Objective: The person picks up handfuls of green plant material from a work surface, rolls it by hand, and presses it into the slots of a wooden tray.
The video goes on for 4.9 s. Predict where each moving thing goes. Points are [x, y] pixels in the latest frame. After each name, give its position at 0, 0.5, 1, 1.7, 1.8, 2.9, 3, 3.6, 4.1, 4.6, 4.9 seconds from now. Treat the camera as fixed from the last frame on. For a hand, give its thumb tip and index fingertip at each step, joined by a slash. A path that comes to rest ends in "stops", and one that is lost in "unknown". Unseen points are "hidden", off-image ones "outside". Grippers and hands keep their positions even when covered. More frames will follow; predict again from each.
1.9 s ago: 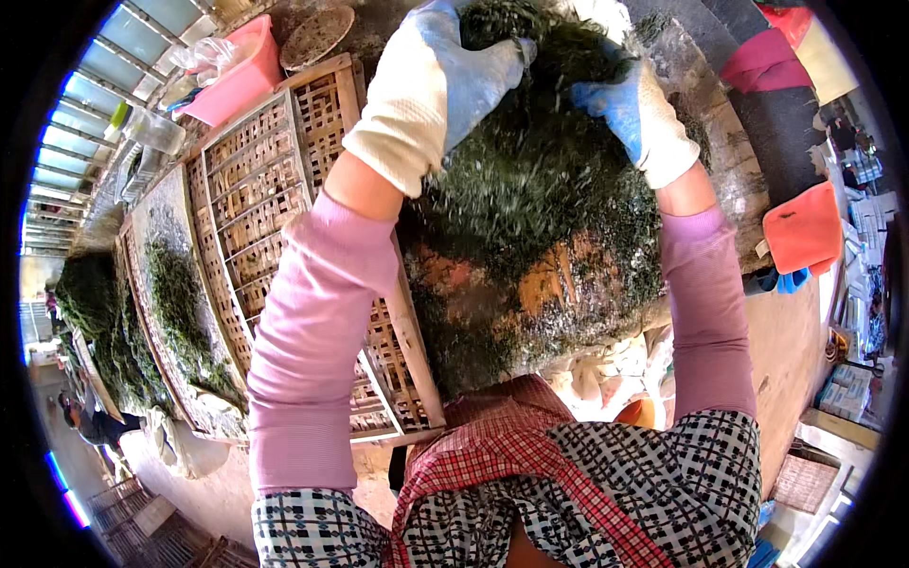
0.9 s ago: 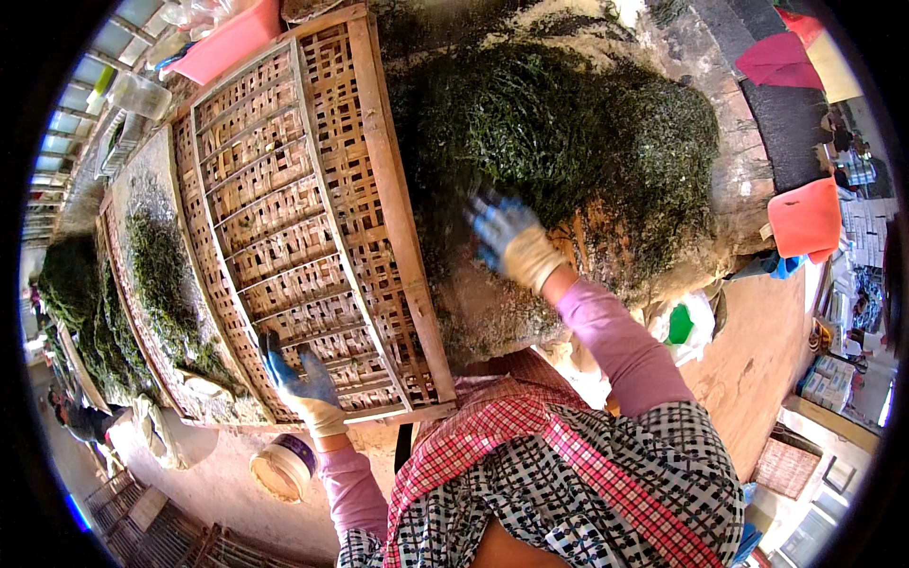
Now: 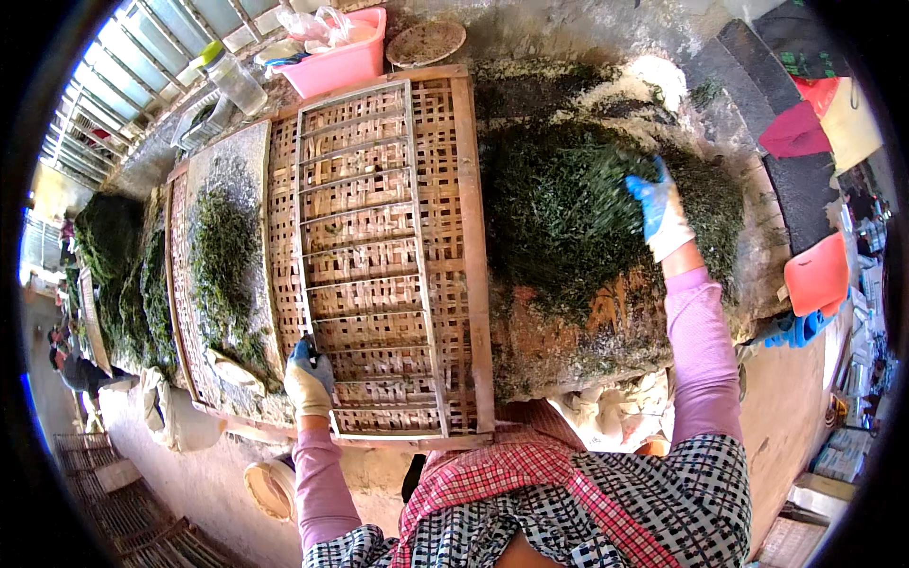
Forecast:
bundle of long green plant strands: [596, 192] [678, 59] [592, 219] [616, 267] [608, 262] [642, 221] [697, 187] [694, 200] [712, 174] [609, 109] [658, 209]
left hand: [320, 360]/[312, 340] [311, 351]/[298, 330] [300, 293]/[315, 247] [574, 309]/[594, 271] [580, 294]/[595, 262] [574, 133]/[587, 145] [562, 160]/[568, 166] [659, 119]/[667, 138] [716, 90]/[717, 112] outside [623, 127]/[636, 140]
right hand: [636, 184]/[655, 157] [714, 2]/outside [658, 156]/[598, 77] [620, 248]/[605, 212] [617, 250]/[604, 213] [644, 208]/[639, 167] [689, 167]/[687, 126] [651, 228]/[657, 208] [587, 231]/[579, 201] [613, 282]/[620, 279] [580, 273]/[577, 236]

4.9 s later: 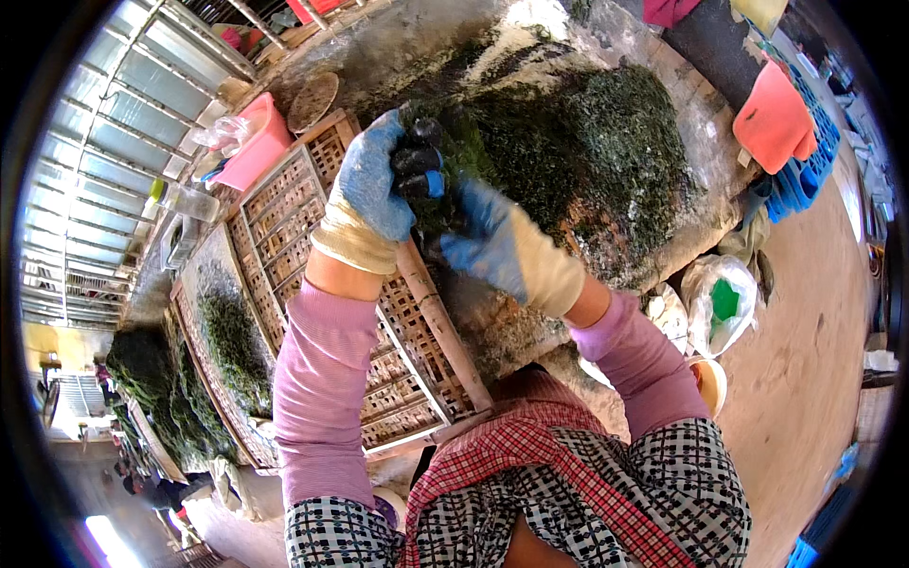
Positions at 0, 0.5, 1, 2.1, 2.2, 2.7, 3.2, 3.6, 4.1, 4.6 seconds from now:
bundle of long green plant strands: [443, 156] [437, 196] [403, 249] [277, 215] [266, 197] [284, 181] [300, 170] [271, 187] [308, 157] [302, 162]
left hand: [397, 109]/[414, 110] [426, 165]/[456, 157] [378, 224]/[403, 227] [249, 244]/[261, 233] [238, 227]/[249, 219] [267, 214]/[257, 196] [288, 207]/[276, 192] [293, 201]/[284, 187] [318, 200]/[318, 191] [317, 204]/[312, 194]
right hand: [448, 238]/[435, 209] [470, 148]/[451, 124] [587, 208]/[587, 194] [318, 178]/[324, 176] [297, 171]/[304, 168] [304, 167]/[315, 153] [351, 123]/[353, 108] [272, 183]/[270, 172] [227, 320]/[209, 311] [206, 301]/[199, 302]

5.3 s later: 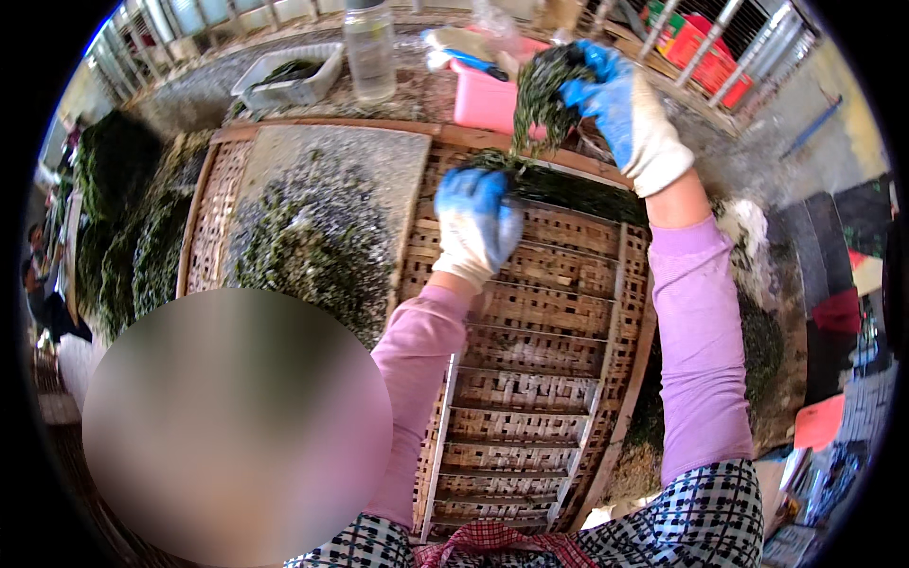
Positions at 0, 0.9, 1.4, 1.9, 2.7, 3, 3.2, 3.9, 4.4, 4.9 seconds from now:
bundle of long green plant strands: [561, 189] [563, 191] [545, 185] [531, 182] [568, 192] [527, 184] [525, 187] [495, 173] [575, 184] [521, 177]
handful of chopped green plant material: [547, 92] [555, 187] hidden hidden hidden hidden hidden hidden hidden hidden
left hand: [511, 203]/[507, 177] [524, 213]/[537, 177] [508, 196]/[510, 153] [508, 198]/[509, 153] [522, 210]/[518, 186] [602, 239]/[591, 200] [601, 243]/[593, 211] [558, 229]/[533, 179] [525, 235]/[521, 219] [558, 232]/[534, 209]
right hand: [553, 91]/[543, 63] [605, 210]/[599, 191] [556, 219]/[546, 190] [556, 201]/[551, 181] [624, 216]/[626, 189] [626, 214]/[633, 186] [596, 190]/[594, 179] [512, 156]/[499, 135] [461, 198]/[461, 178] [544, 179]/[538, 168]

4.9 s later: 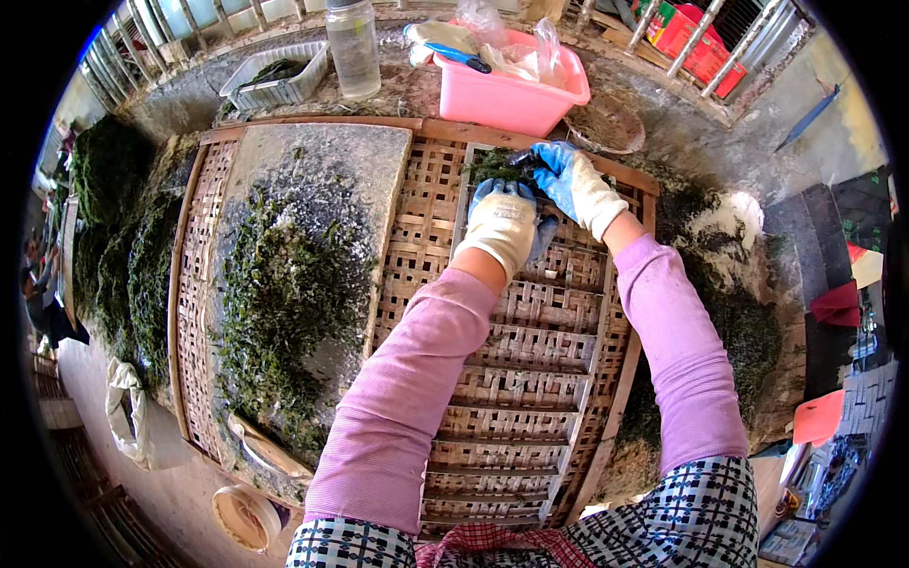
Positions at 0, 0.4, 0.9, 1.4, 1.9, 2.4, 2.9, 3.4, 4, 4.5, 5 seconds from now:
bundle of long green plant strands: [511, 168] [532, 170] [513, 169] [508, 172] [527, 173] [543, 179] [543, 178] [532, 175] [523, 173] [533, 172] [550, 178]
wooden press block with handle: [270, 447] [270, 447] [270, 447] [270, 447] [270, 447] [270, 447] [270, 447] [270, 447] [270, 447] [270, 447] [330, 367]
left hand: [550, 223]/[525, 200] [555, 221]/[523, 190] [484, 124]/[496, 139] [478, 123]/[467, 151] [483, 133]/[466, 158] [494, 207]/[493, 178] [501, 207]/[500, 171] [497, 210]/[498, 179] [490, 207]/[481, 162] [508, 201]/[488, 154] [273, 384]/[232, 386]
right hand: [535, 170]/[528, 158] [576, 177]/[566, 159] [541, 184]/[527, 161] [543, 191]/[521, 161] [573, 180]/[577, 168] [587, 208]/[578, 163] [560, 163]/[558, 154] [552, 194]/[549, 180] [545, 176]/[540, 158] [560, 201]/[560, 182] [677, 332]/[689, 319]

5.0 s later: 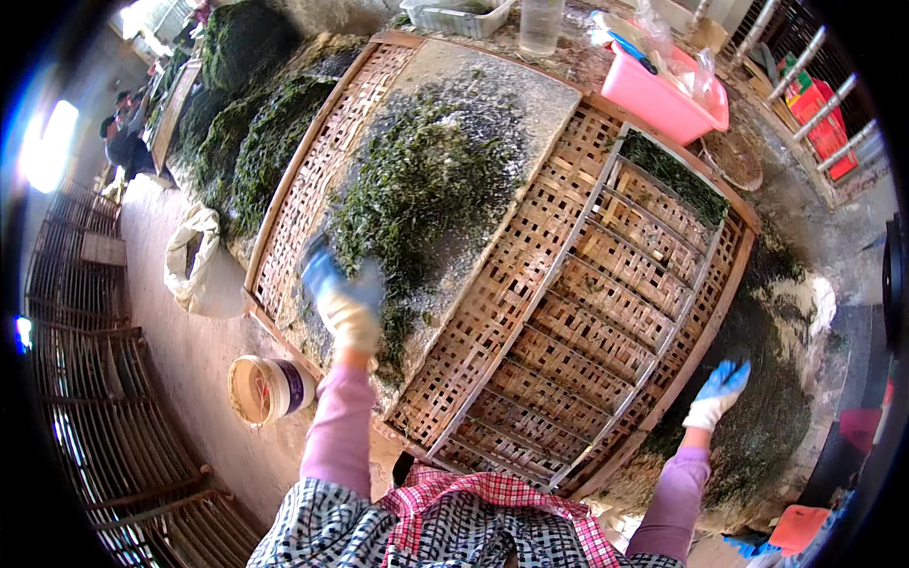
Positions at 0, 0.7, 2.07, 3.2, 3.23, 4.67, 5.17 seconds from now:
wooden press block with handle: [458, 236] [608, 174] [672, 174] stops
bundle of long green plant strands: hidden hidden [733, 362] [735, 339] [741, 346] [819, 405] [798, 424]
left hand: [370, 260]/[328, 248] [574, 157]/[570, 143] [681, 304]/[696, 269] [664, 293]/[697, 267] [666, 294]/[698, 268] [808, 408]/[805, 409] [836, 455]/[835, 455]
right hand: [728, 360]/[742, 355] [686, 399]/[676, 406] [678, 392]/[674, 393] [756, 356]/[755, 347] [761, 362]/[758, 352] [860, 401]/[864, 374] [807, 426]/[804, 408]

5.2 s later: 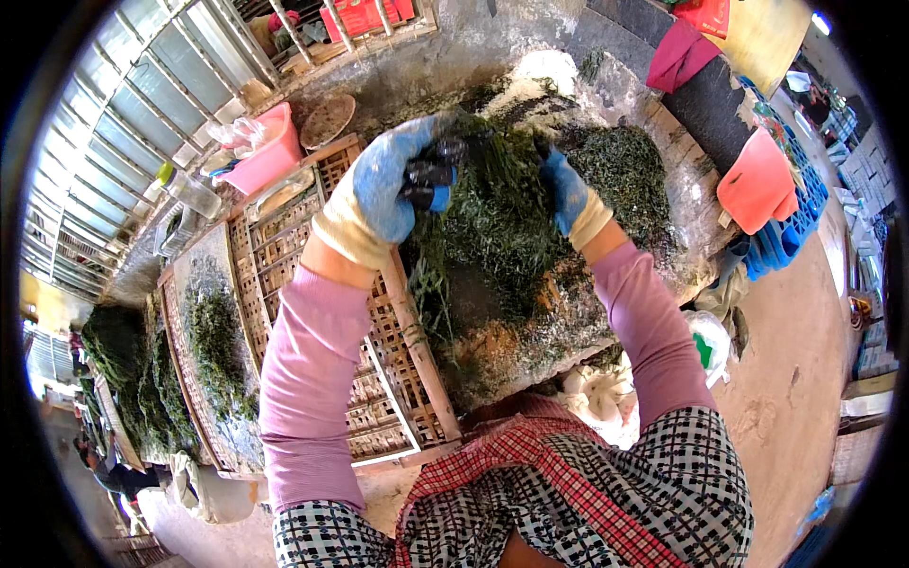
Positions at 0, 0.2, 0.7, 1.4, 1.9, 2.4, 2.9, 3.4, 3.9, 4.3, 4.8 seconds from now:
bundle of long green plant strands: [483, 170] [461, 179] [464, 91] [374, 163] [377, 266] [303, 234] [294, 225] [314, 213] [294, 221] [261, 245] [317, 201]
left hand: [433, 136]/[462, 128] [423, 98]/[448, 97] outside [308, 113]/[353, 86] [328, 265]/[339, 265] [258, 265]/[272, 260] [224, 252]/[216, 245] [294, 246]/[279, 230] [293, 244]/[275, 227] [300, 245]/[285, 228] [278, 239]/[287, 223]
right hand: [532, 149]/[504, 149] [537, 210]/[548, 194] [482, 200]/[463, 173] [579, 221]/[584, 215] [407, 264]/[376, 259] [331, 211]/[338, 211] [308, 211]/[322, 200] [362, 176]/[369, 169] [301, 210]/[303, 206] [262, 252]/[251, 242] [226, 322]/[217, 326]

